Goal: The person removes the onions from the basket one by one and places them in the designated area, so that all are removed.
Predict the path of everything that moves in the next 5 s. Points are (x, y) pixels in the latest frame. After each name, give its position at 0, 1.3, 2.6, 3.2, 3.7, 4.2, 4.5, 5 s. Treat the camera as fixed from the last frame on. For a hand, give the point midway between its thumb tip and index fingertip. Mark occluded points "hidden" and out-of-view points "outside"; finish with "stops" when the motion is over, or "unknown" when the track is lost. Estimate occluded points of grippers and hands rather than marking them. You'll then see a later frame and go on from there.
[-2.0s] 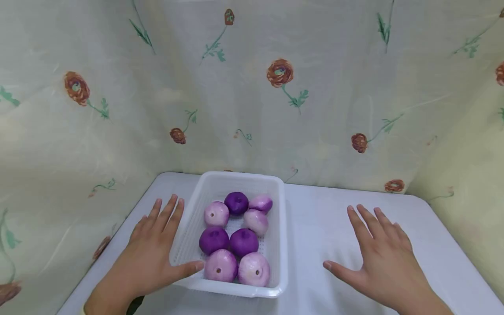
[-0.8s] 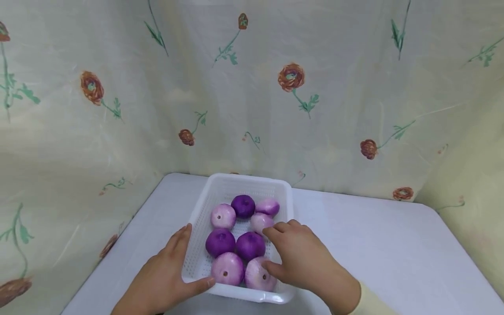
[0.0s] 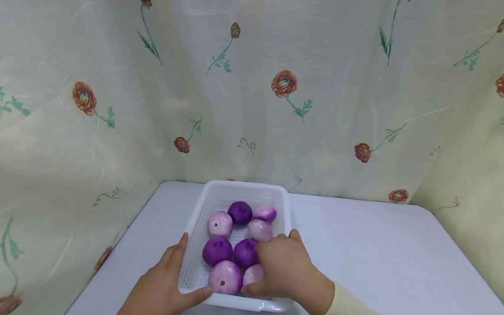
purple and white onion: (255, 278) (255, 271) (286, 225) (313, 212) (309, 226) (304, 233) stops
right hand: (260, 271) (266, 268) (290, 219) (316, 207) (313, 222) (310, 231) stops

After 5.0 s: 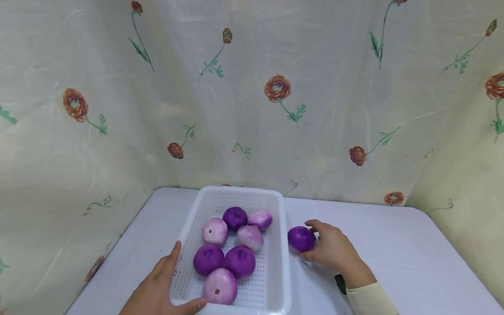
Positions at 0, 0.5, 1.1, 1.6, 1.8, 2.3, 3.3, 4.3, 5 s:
dark purple onion: (240, 262) (240, 262) (240, 262) (240, 262) (240, 262) (240, 262) (242, 264) (249, 262) (273, 238)
right hand: (305, 234) (306, 235) (307, 223) (266, 235) (255, 246) (244, 250) (250, 259) (256, 255) (274, 235)

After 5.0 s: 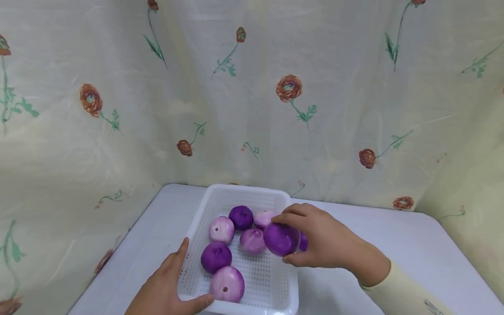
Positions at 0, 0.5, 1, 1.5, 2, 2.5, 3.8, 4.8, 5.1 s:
dark purple onion: (281, 238) (317, 232) (332, 239) (343, 241) (341, 244) stops
right hand: (282, 235) (314, 229) (327, 233) (339, 234) (337, 238) stops

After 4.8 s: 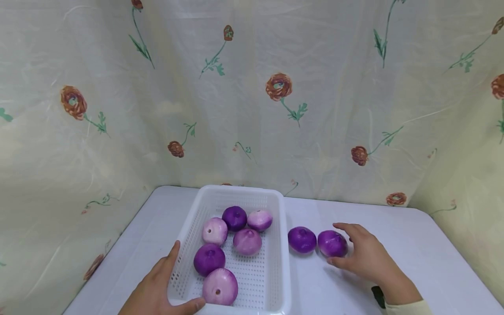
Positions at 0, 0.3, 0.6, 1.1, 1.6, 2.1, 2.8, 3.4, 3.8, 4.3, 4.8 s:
light purple onion: (247, 242) (247, 242) (247, 242) (247, 242) (247, 242) (247, 244) (249, 246) (249, 247) (251, 250) (251, 248) (289, 251)
right hand: (330, 237) (327, 234) (316, 233) (270, 225) (248, 233) (248, 236) (258, 240) (258, 242) (261, 244) (259, 242) (294, 243)

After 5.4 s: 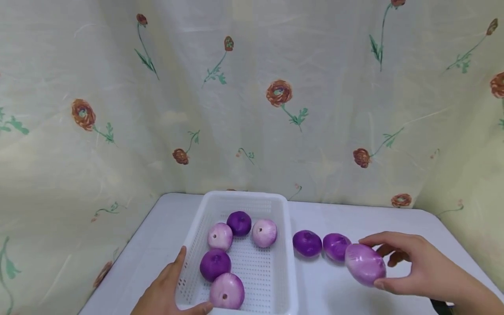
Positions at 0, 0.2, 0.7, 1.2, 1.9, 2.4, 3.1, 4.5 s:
light purple onion: (365, 264) (376, 253) (378, 240) (373, 247) (370, 251) stops
right hand: (365, 255) (374, 245) (376, 236) (371, 241) (370, 244) (370, 244) (369, 243) (361, 229)

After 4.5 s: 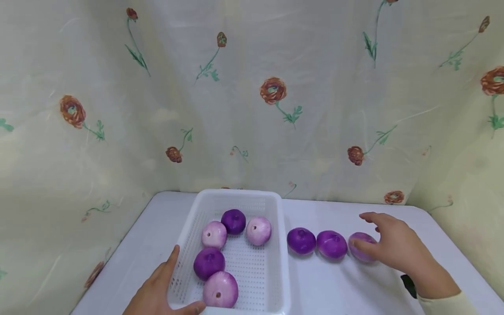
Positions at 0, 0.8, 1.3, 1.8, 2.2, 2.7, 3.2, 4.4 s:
large pale pink onion: (220, 290) (220, 290) (220, 290) (220, 290) (220, 289) (219, 290) (229, 266) (316, 238)
right hand: (354, 225) (289, 226) (239, 257) (223, 269) (231, 273) (232, 279) (239, 260) (318, 237)

